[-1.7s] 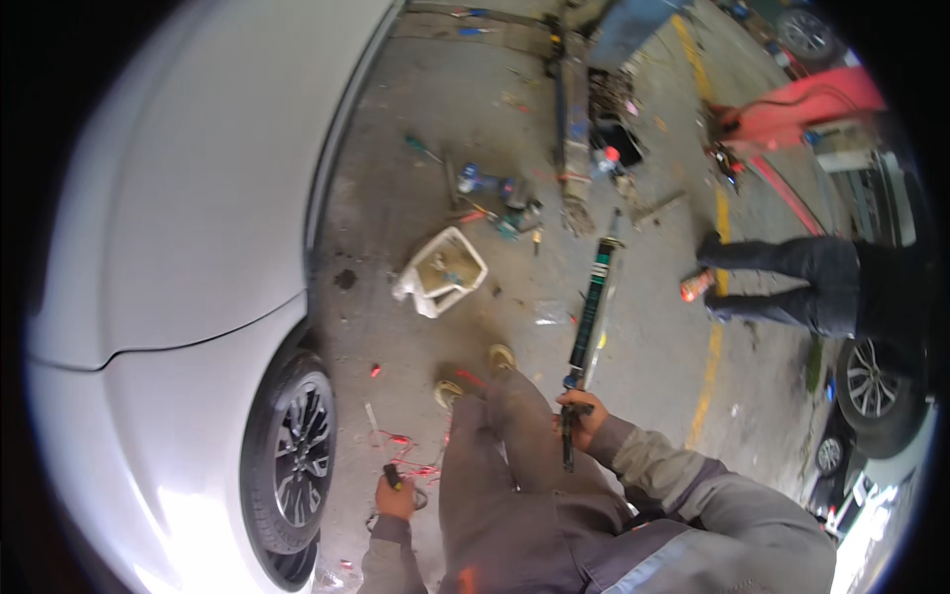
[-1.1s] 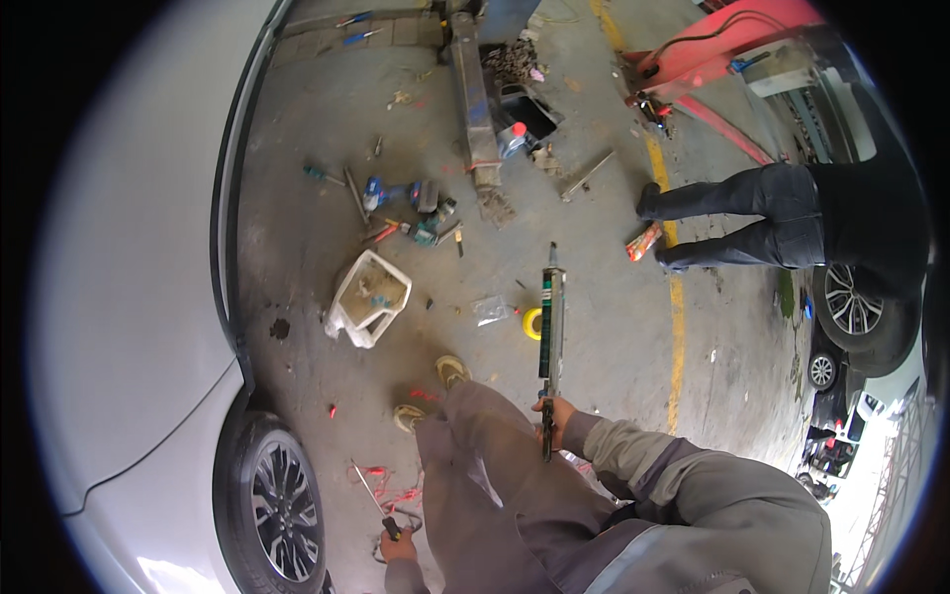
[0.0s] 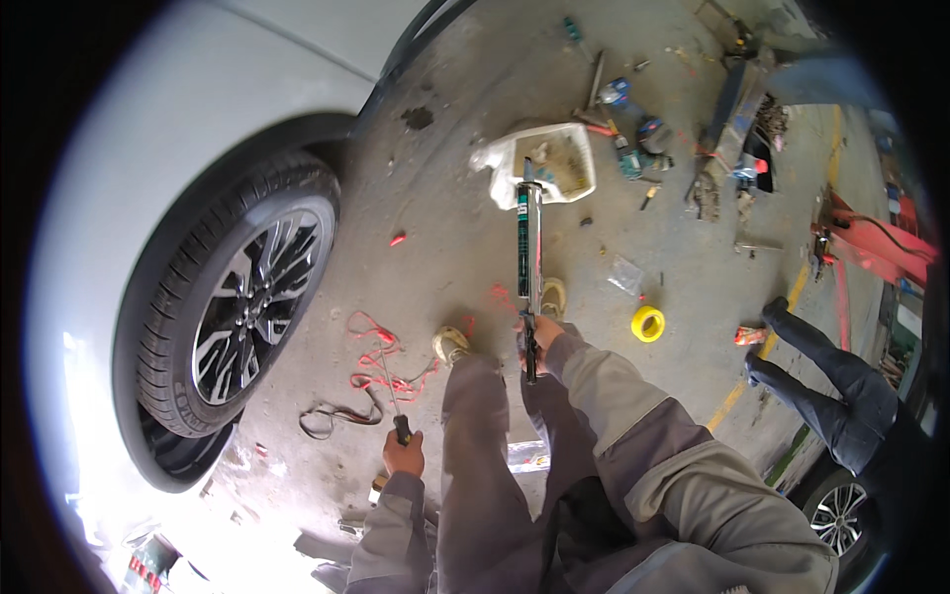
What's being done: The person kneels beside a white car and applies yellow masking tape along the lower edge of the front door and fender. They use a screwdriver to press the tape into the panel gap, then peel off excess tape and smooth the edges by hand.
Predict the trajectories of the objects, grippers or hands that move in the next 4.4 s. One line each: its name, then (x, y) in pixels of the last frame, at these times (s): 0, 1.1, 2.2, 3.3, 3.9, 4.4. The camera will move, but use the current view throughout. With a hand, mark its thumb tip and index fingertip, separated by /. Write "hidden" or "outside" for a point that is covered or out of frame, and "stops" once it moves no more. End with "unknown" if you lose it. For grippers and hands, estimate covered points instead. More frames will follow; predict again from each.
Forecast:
caulking gun with green sealant tube: (528, 252) (438, 219) stops
screwdriver with black and yellow handle: (396, 408) (393, 257) stops
roll of yellow masking tape: hidden hidden hidden hidden (415, 383) (400, 237)
left hand: (418, 432)/(407, 437) (436, 369)/(398, 347) unknown
right hand: (515, 323)/(523, 333) (452, 329)/(465, 326) (696, 399)/(704, 370) (691, 472)/(686, 429) (711, 296)/(680, 268) (546, 198)/(532, 197)

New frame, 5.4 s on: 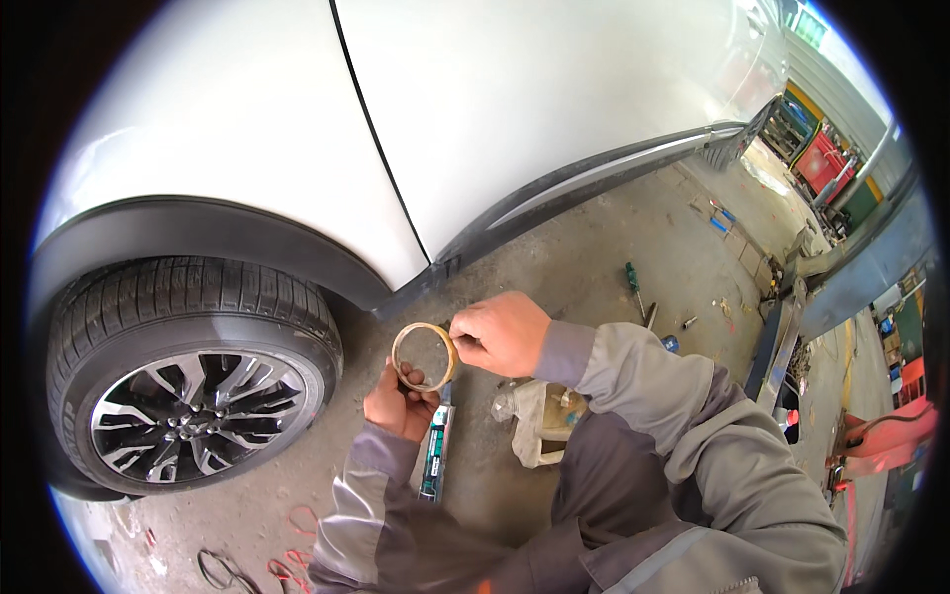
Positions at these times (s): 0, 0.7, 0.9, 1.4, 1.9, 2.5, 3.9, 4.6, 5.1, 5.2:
roll of yellow masking tape: (423, 356) (429, 358) (428, 360) (421, 354) (451, 367) (411, 355) (432, 314) (439, 319) (453, 325) (454, 325)
left hand: (388, 359)/(403, 364) (389, 359)/(407, 369) (388, 357)/(406, 368) (389, 352)/(376, 336) (466, 372)/(444, 349) (423, 334)/(418, 329) (421, 272)/(435, 293) (425, 273)/(438, 294) (429, 269)/(447, 292) (427, 268)/(447, 292)
right hand: (462, 344)/(461, 336) (462, 360)/(461, 346) (457, 357)/(460, 335) (456, 345)/(457, 336) (460, 346)/(462, 340) (447, 286)/(450, 282) (447, 243)/(445, 238) (448, 249)/(443, 241) (442, 253)/(437, 243) (441, 254)/(436, 244)

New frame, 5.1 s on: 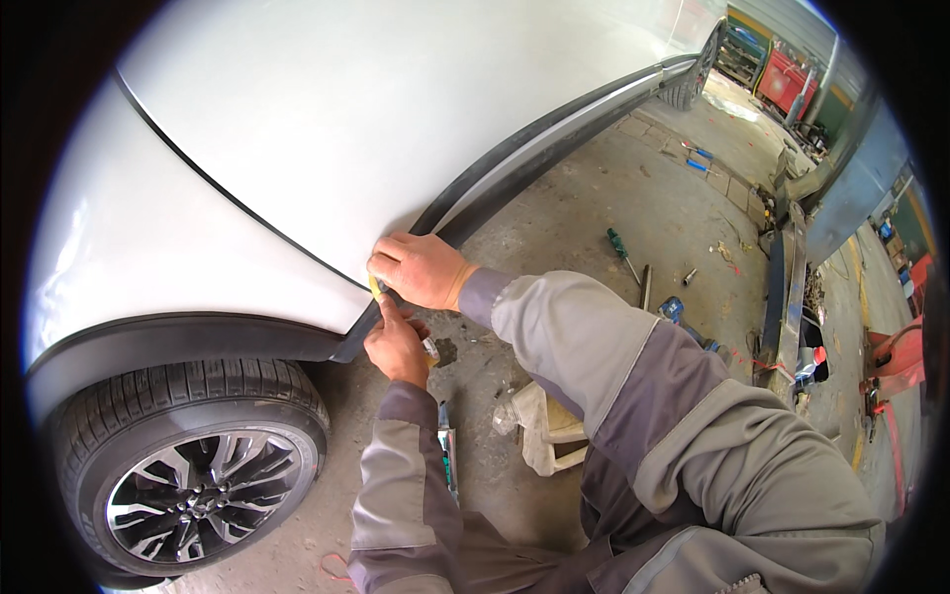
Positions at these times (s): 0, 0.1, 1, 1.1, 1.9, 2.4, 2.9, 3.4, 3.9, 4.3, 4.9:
roll of yellow masking tape: (423, 347) (424, 348) (423, 348) (423, 348) (423, 348) (422, 348) (418, 351) (412, 355) (386, 388) (398, 352) (391, 351)
left hand: (382, 296)/(410, 314) (380, 295)/(410, 314) (381, 293)/(412, 314) (381, 293)/(412, 314) (382, 292)/(412, 314) (381, 293)/(412, 317) (381, 296)/(409, 319) (390, 310)/(407, 314) (392, 361)/(385, 358) (414, 349)/(410, 345) (400, 355)/(399, 342)
right hand: (386, 277)/(376, 268) (385, 279)/(376, 270) (386, 286)/(380, 274) (387, 287)/(380, 274) (385, 283)/(381, 272) (377, 274)/(382, 262) (380, 289)/(399, 281) (384, 305)/(399, 308) (385, 309)/(408, 310) (412, 332)/(408, 328) (399, 339)/(392, 330)

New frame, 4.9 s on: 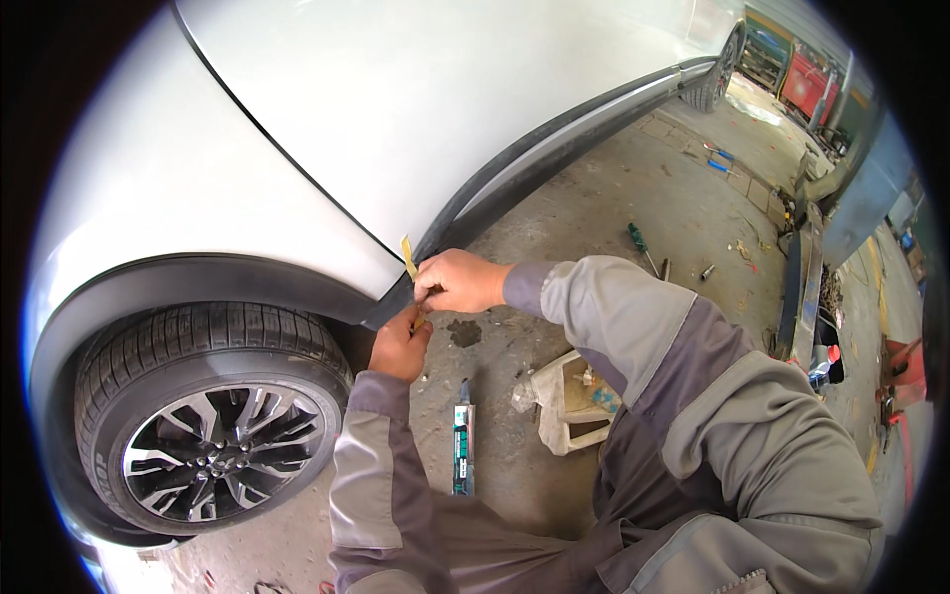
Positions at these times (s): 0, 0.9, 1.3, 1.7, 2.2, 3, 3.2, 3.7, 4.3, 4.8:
left hand: (428, 325)/(426, 314) (402, 292)/(398, 301) (397, 277)/(411, 291) (404, 269)/(415, 292) (402, 268)/(413, 291) (403, 269)/(416, 291) (403, 268)/(417, 291) (403, 268)/(418, 291) (404, 268)/(413, 289) (404, 266)/(411, 288)
right hand: (427, 309)/(421, 300) (439, 228)/(446, 223) (431, 229)/(434, 224) (429, 227)/(435, 224) (429, 226)/(436, 223) (430, 226)/(436, 223) (430, 226)/(435, 223) (432, 226)/(436, 224) (434, 222)/(435, 223) (435, 216)/(435, 218)

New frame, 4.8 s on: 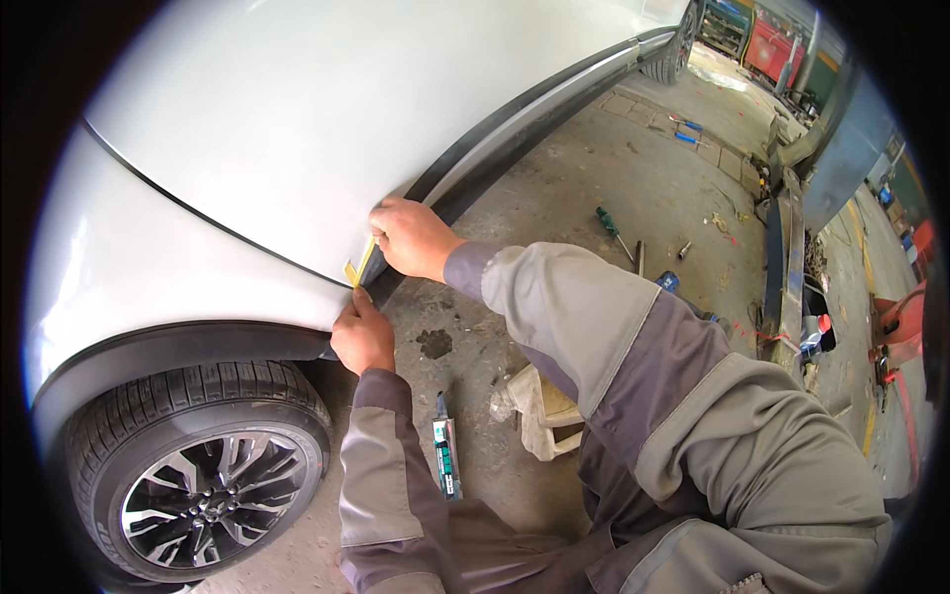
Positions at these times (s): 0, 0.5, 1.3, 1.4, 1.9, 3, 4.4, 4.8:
roll of yellow masking tape: hidden hidden hidden hidden hidden hidden (410, 339) (390, 328)
left hand: (357, 288)/(369, 309) (359, 289)/(370, 307) (362, 287)/(369, 304) (363, 286)/(370, 304) (361, 286)/(370, 305) (361, 283)/(372, 310) (370, 301)/(387, 300) (399, 324)/(405, 333)
right hand: (380, 232)/(382, 235) (380, 232)/(382, 233) (383, 230)/(386, 230) (382, 231)/(387, 228) (389, 253)/(388, 242) (405, 262)/(383, 245) (362, 286)/(376, 275) (394, 319)/(394, 314)

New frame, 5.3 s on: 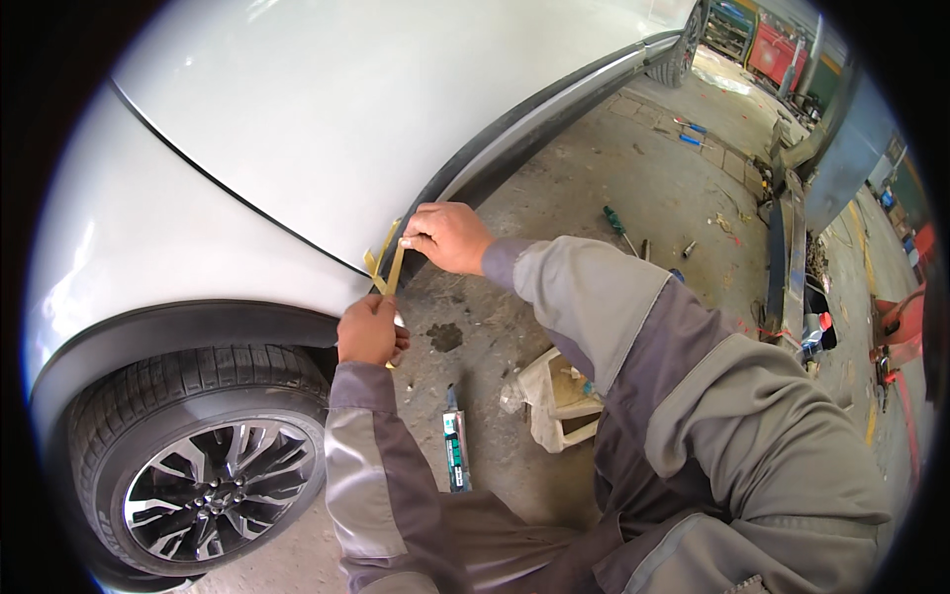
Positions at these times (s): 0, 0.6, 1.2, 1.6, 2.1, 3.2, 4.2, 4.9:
screwdriver with black and yellow handle: hidden hidden hidden hidden (399, 491) hidden (397, 490) (414, 361)
roll of yellow masking tape: (393, 339) hidden hidden (406, 308) (405, 419) (397, 425) (378, 419) (378, 419)
left hand: (391, 292)/(397, 304) (373, 273)/(374, 288) (371, 269)/(379, 286) (368, 279)/(387, 284) (405, 400)/(413, 412) (402, 427)/(399, 428) (402, 516)/(390, 503) (442, 395)/(441, 353)
right hand: (402, 243)/(409, 239) (396, 230)/(407, 224) (382, 267)/(393, 254) (376, 267)/(389, 254) (422, 190)/(445, 187) (413, 295)/(397, 293) (618, 320)/(615, 317) (469, 459)/(438, 473)

